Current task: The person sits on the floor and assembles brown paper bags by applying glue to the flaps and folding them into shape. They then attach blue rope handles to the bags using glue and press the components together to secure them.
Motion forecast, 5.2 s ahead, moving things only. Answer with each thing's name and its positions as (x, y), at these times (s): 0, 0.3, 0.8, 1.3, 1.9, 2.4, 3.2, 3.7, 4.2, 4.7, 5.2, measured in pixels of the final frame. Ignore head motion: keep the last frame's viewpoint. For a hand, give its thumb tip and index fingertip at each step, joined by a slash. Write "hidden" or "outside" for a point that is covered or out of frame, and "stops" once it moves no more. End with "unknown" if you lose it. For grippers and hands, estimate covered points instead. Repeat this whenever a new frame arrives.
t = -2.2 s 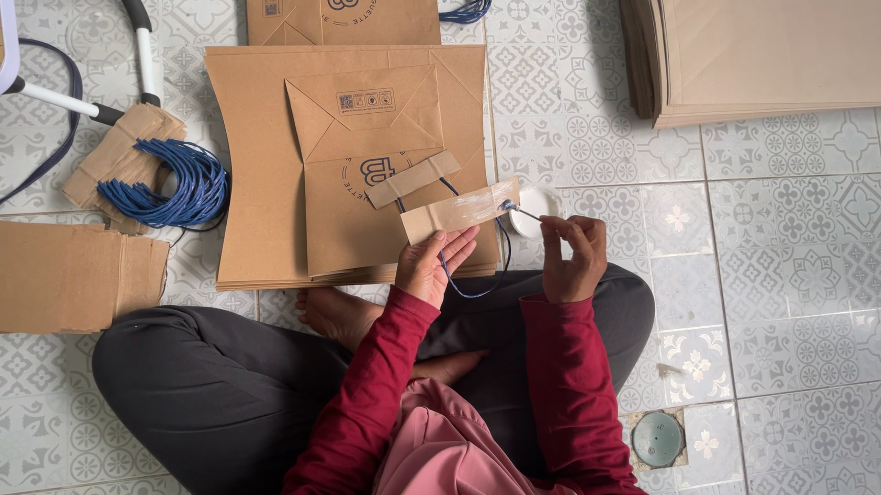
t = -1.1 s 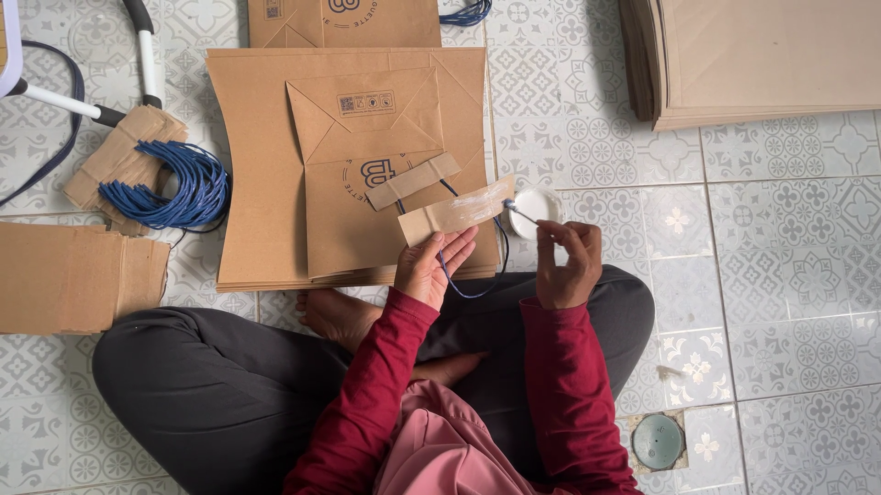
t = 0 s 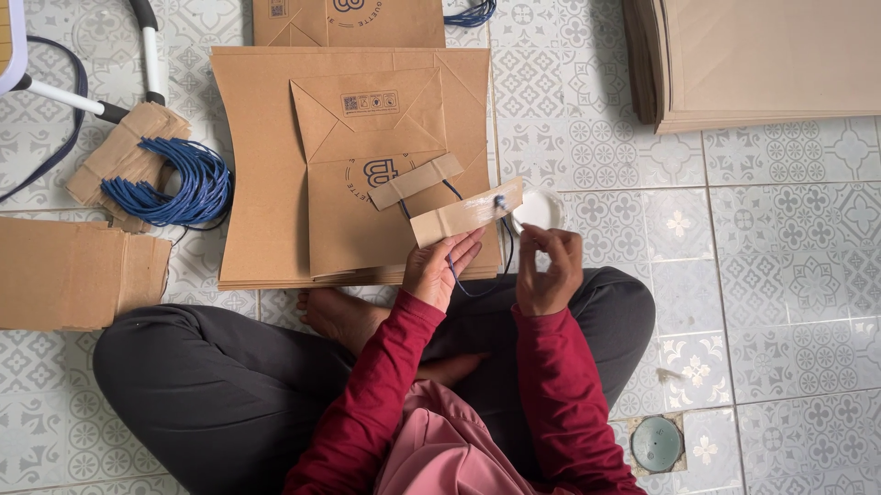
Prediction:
blue-tipped glue brush: (512, 217) (475, 230) (486, 223) (496, 223) (470, 230) (505, 217) (485, 226) (515, 213) (459, 235) (473, 232) (496, 213)
right hand: (531, 232)/(525, 227) (495, 240)/(489, 237) (504, 235)/(499, 228) (513, 237)/(507, 230) (485, 242)/(481, 236) (517, 231)/(515, 223) (498, 239)/(494, 233) (529, 231)/(526, 223) (473, 248)/(470, 242) (489, 245)/(485, 239) (512, 234)/(509, 227)

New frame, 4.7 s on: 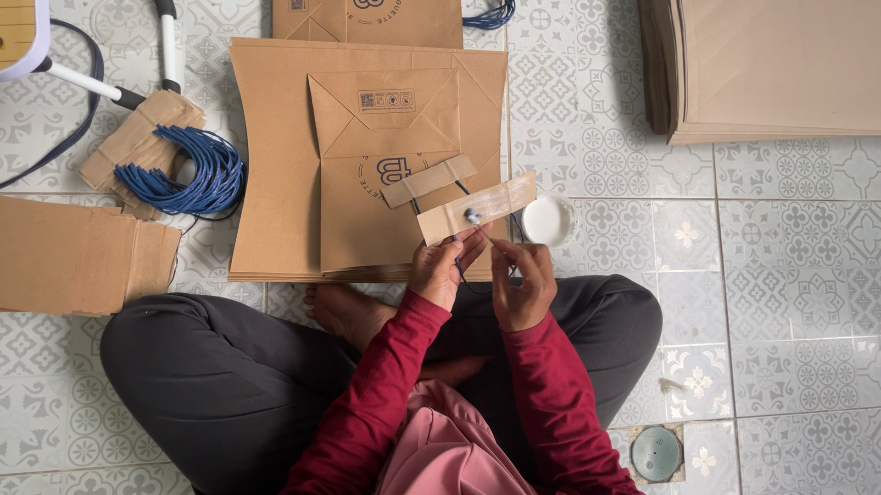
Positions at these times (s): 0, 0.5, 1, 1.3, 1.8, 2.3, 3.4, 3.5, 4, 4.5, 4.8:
paper strip with blue rope handle: (478, 209) (476, 210) (477, 209) (475, 205) (482, 209) (476, 209) (485, 210) (485, 211) (489, 213) stops
blue-tipped glue brush: (485, 234) (508, 216) (466, 240) (528, 216) (476, 233) (528, 218) (477, 234) (472, 237) (493, 222) (483, 225) (460, 234)
right hand: (499, 247)/(496, 241) (524, 237)/(521, 230) (480, 252)/(477, 245) (555, 226)/(549, 220) (501, 240)/(491, 238) (552, 227)/(545, 224) (501, 241)/(493, 239) (494, 244)/(485, 242) (514, 232)/(510, 228) (506, 235)/(500, 232) (484, 246)/(475, 243)

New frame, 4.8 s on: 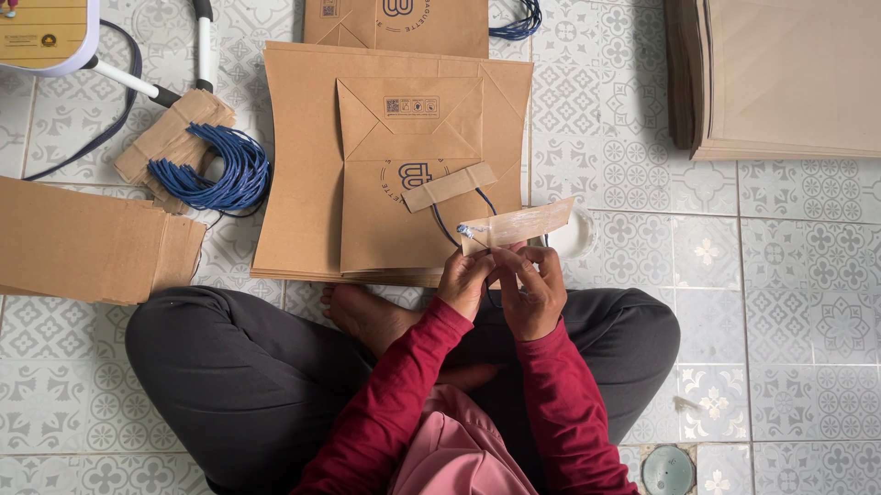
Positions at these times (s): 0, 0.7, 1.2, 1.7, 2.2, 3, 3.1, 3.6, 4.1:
blue-tipped glue brush: (482, 242) (484, 241) (498, 237) (508, 239) (487, 248) (488, 250) (492, 250) (491, 246) (527, 239)
right hand: (505, 255)/(497, 252) (505, 253)/(497, 252) (515, 249)/(512, 246) (532, 246)/(526, 242) (511, 254)/(504, 251) (517, 254)/(507, 252) (521, 253)/(511, 251) (517, 252)/(511, 252) (552, 245)/(546, 243)

